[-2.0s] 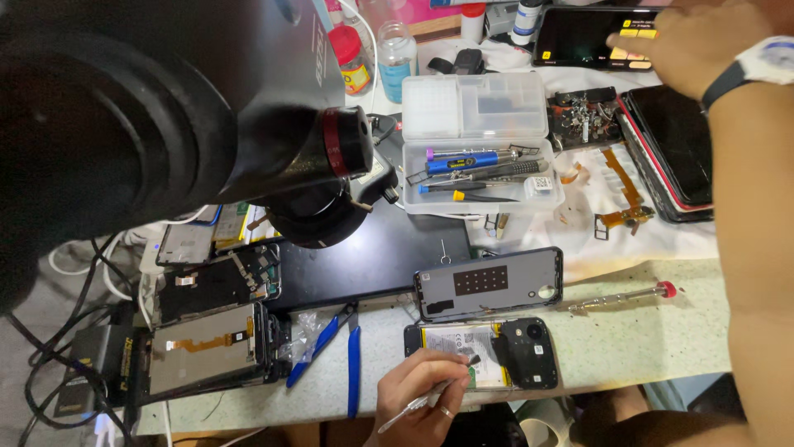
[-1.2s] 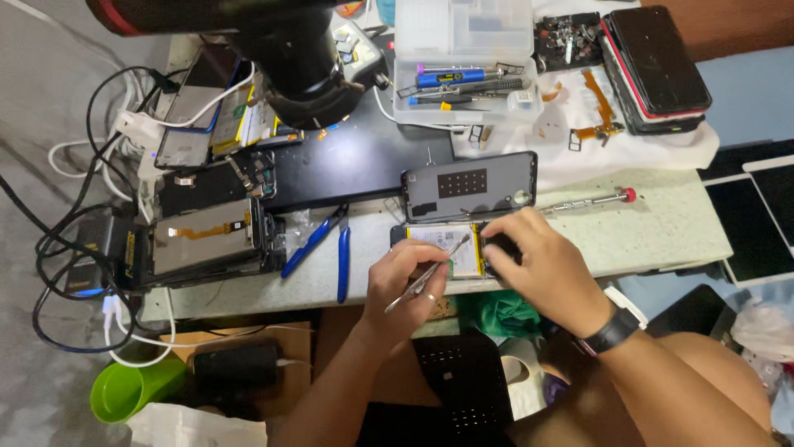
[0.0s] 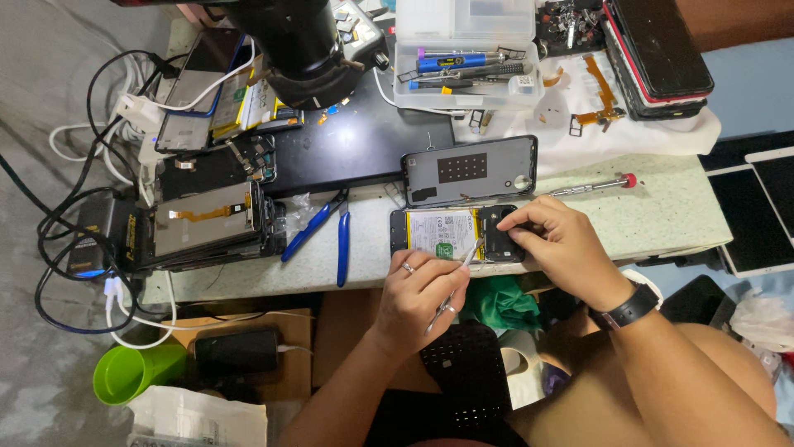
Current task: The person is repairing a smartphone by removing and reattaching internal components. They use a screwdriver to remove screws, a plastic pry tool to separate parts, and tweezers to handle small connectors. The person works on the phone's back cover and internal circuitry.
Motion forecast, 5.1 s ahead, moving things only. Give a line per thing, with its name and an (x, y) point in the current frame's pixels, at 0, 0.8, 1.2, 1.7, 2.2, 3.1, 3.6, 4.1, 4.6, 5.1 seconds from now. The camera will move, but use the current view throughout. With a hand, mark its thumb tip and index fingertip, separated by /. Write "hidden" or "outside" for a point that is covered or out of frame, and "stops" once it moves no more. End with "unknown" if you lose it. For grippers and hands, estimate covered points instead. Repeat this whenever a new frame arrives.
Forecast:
right hand: (511, 233)/(502, 228) (512, 235)/(504, 225) (513, 235)/(502, 219) (515, 242)/(482, 218) (515, 241)/(484, 226) (501, 278)/(477, 220) (496, 273)/(484, 203) (495, 271)/(491, 236) (500, 299)/(475, 255) (512, 303)/(470, 251)

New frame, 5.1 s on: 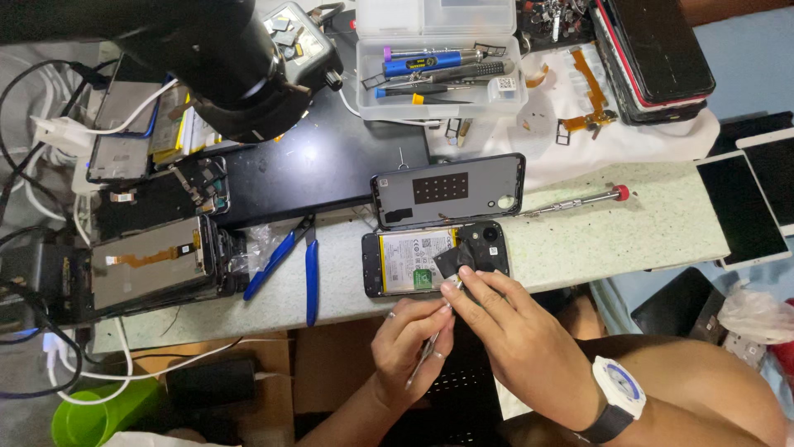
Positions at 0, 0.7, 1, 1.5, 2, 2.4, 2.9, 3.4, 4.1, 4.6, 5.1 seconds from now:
slim silver metal pry tool: (432, 339) (395, 239) (391, 146) (383, 148) (384, 147) (379, 152) (374, 157) stops
silver screwdriver with red cap: (578, 202) (578, 202) (578, 202) (578, 202) (568, 210) (601, 199) (562, 238) (531, 263) (480, 232) (499, 231) (512, 240)
left hand: (452, 322)/(446, 312) (406, 244)/(398, 225) (372, 157)/(396, 134) (370, 154)/(378, 137) (363, 149)/(375, 138) (364, 155)/(373, 140) (514, 326)/(549, 310) (519, 311)/(556, 303) (496, 223)/(498, 200) (507, 234)/(519, 207) (496, 248)/(538, 221)
right hand: (497, 333)/(449, 283) (492, 341)/(442, 297) (491, 350)/(447, 308) (478, 342)/(458, 311) (564, 219)/(560, 198) (591, 209)/(595, 195) (583, 213)/(579, 216) (550, 242)/(531, 246) (496, 318)/(484, 272) (493, 337)/(489, 276) (494, 335)/(489, 277)

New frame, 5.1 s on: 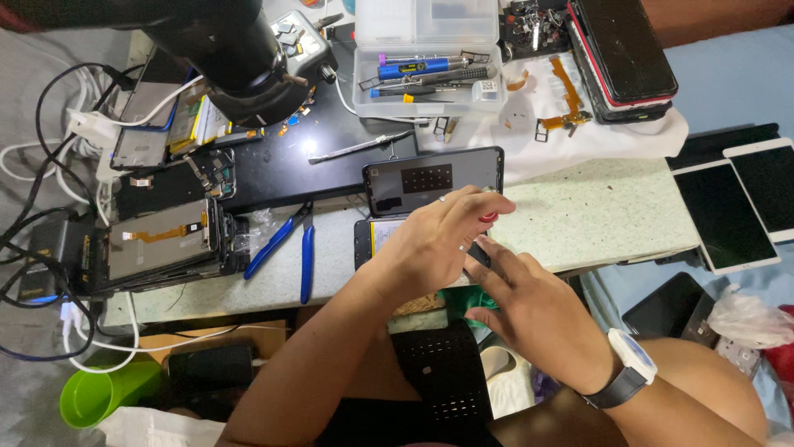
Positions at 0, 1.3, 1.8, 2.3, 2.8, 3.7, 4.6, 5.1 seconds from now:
left hand: (471, 232)/(505, 204) (485, 228)/(497, 210) (504, 233)/(512, 210) (491, 222)/(500, 209) (488, 231)/(497, 216) (495, 229)/(497, 213) (497, 217)/(483, 205) (492, 207)/(479, 200)
right hand: (472, 316)/(467, 262) (471, 312)/(464, 253) (469, 316)/(462, 254) (489, 291)/(485, 256) (487, 243)/(491, 227) (487, 241)/(495, 232) (481, 249)/(487, 230) (488, 240)/(491, 233)

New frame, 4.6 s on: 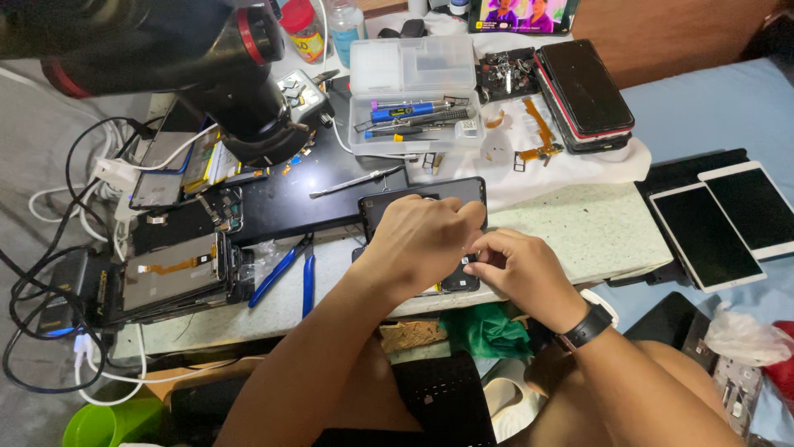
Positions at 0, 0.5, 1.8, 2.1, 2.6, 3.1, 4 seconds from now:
left hand: (476, 238)/(462, 228) (468, 228)/(457, 223) (451, 249)/(451, 234) (450, 260)/(457, 241) (465, 265)/(472, 248) (466, 265)/(474, 252) (475, 264)/(482, 245)
right hand: (468, 270)/(472, 252) (473, 261)/(475, 255) (476, 279)/(469, 256) (476, 279)/(469, 256) (478, 282)/(476, 256) stops

